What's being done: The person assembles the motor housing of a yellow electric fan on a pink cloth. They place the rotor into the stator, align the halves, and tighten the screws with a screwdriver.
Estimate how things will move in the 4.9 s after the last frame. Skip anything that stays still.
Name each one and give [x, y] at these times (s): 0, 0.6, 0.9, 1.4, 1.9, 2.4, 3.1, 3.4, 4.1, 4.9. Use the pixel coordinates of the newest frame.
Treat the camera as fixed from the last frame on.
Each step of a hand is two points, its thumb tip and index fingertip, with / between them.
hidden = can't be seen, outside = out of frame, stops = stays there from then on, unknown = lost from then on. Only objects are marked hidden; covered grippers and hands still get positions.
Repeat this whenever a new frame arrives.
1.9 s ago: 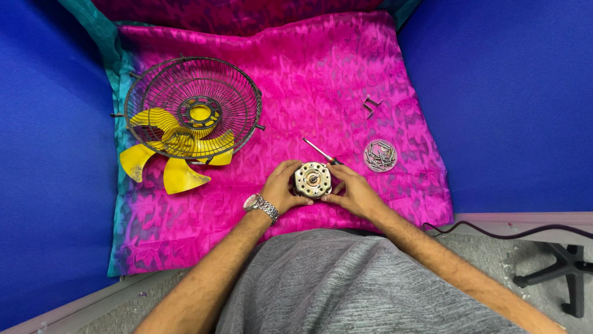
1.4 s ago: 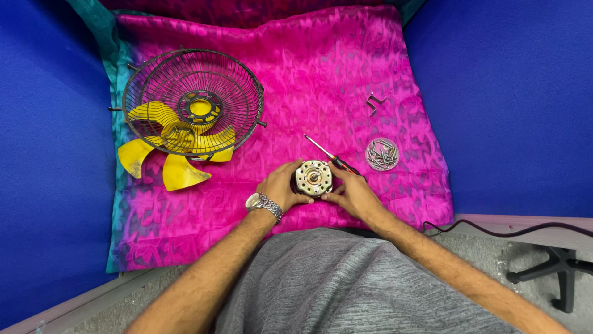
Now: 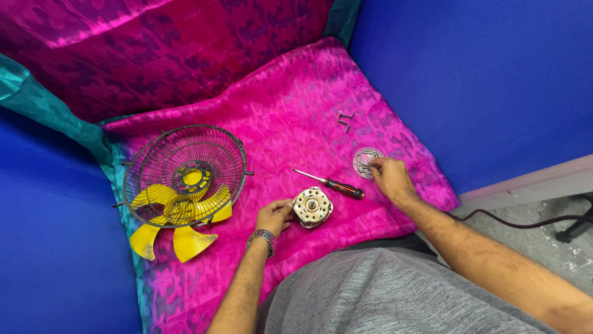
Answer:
round metal fan motor: [312, 207] [312, 209] [316, 209] [313, 207] [313, 198] [312, 192] [313, 192] [315, 194] [313, 192] [311, 191]
small metal screw: [371, 165] [337, 178] [335, 184] [322, 194] [316, 208] [316, 207] [315, 205] [316, 202] stops
left hand: [290, 205]/[292, 202] [293, 211]/[290, 206] [299, 219]/[296, 213] [321, 225]/[300, 217] [320, 215]/[309, 211] [317, 208]/[314, 208] [319, 209]/[311, 206] [320, 211]/[315, 207] [319, 210]/[312, 206] [316, 205]/[320, 206]
right hand: [374, 169]/[371, 161] [342, 181]/[333, 176] [337, 184]/[336, 177] [325, 195]/[327, 191] [320, 210]/[322, 203] [320, 211]/[319, 204] [318, 209]/[317, 200] [321, 206]/[321, 199] [321, 208]/[321, 201] [332, 214]/[322, 204]

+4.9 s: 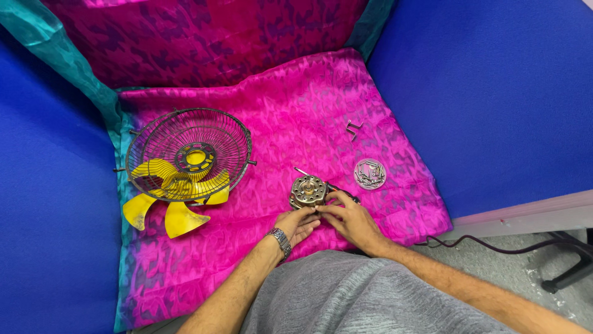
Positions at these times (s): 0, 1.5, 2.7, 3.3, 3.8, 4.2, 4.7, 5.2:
left hand: [311, 208]/[314, 210] [306, 206]/[312, 207] [298, 210]/[309, 214] [300, 215]/[288, 204] [307, 213]/[302, 206] [312, 208]/[317, 213] [324, 212]/[315, 183] [326, 205]/[316, 180]
right hand: [326, 219]/[318, 207] [324, 214]/[320, 205] [330, 206]/[328, 205] [334, 210]/[335, 198] [333, 200]/[336, 194] [329, 183]/[330, 184] [318, 182]/[327, 190] [379, 177]/[379, 173]

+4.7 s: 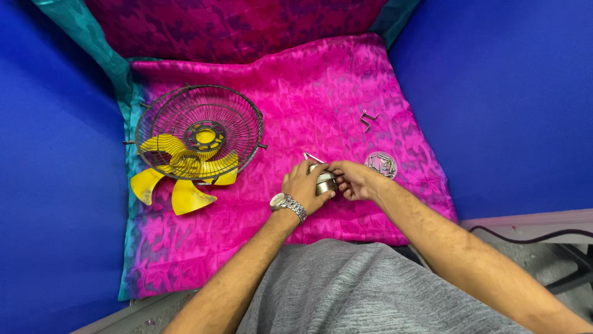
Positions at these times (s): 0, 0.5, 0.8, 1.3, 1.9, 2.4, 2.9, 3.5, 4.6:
left hand: [333, 197]/[327, 166] [336, 190]/[328, 163] [337, 190]/[328, 165] [338, 189]/[326, 162] [339, 190]/[325, 161] [341, 188]/[327, 161] [341, 187]/[323, 161] [338, 183]/[321, 164] [345, 186]/[327, 167]
right hand: [329, 166]/[337, 175] [392, 167]/[393, 163] [391, 168]/[394, 161] [387, 167]/[390, 163] [389, 169]/[393, 167] [366, 168]/[365, 169] [340, 170]/[338, 173] [338, 168]/[335, 174] [344, 170]/[341, 174]

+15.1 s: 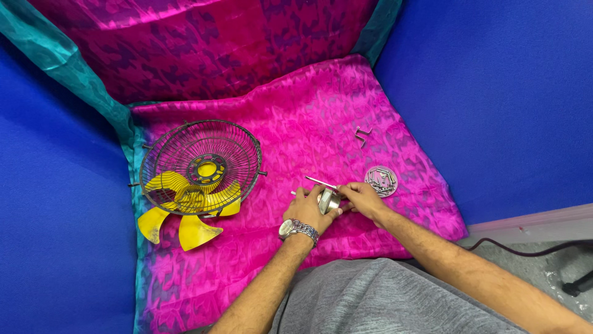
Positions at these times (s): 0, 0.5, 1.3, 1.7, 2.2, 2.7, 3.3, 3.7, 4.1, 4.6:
black and orange handled screwdriver: [337, 188] [337, 188] [337, 188] [337, 188] [337, 188] [337, 188] [343, 185] [341, 187] [389, 193] [373, 217]
left hand: [341, 213]/[322, 186] [340, 213]/[321, 187] [340, 213]/[322, 186] [341, 215]/[322, 187] [343, 213]/[322, 186] [341, 217]/[327, 187] [329, 211]/[336, 201] [323, 215]/[333, 201] [313, 222]/[306, 202] [312, 223]/[310, 218]
right hand: [341, 189]/[340, 195] [338, 190]/[339, 198] [337, 192]/[340, 199] [338, 194]/[340, 199] [338, 191]/[339, 196] [342, 193]/[342, 199] [368, 193]/[373, 184] [360, 204]/[368, 193] [426, 191]/[421, 190] [409, 204]/[404, 213]

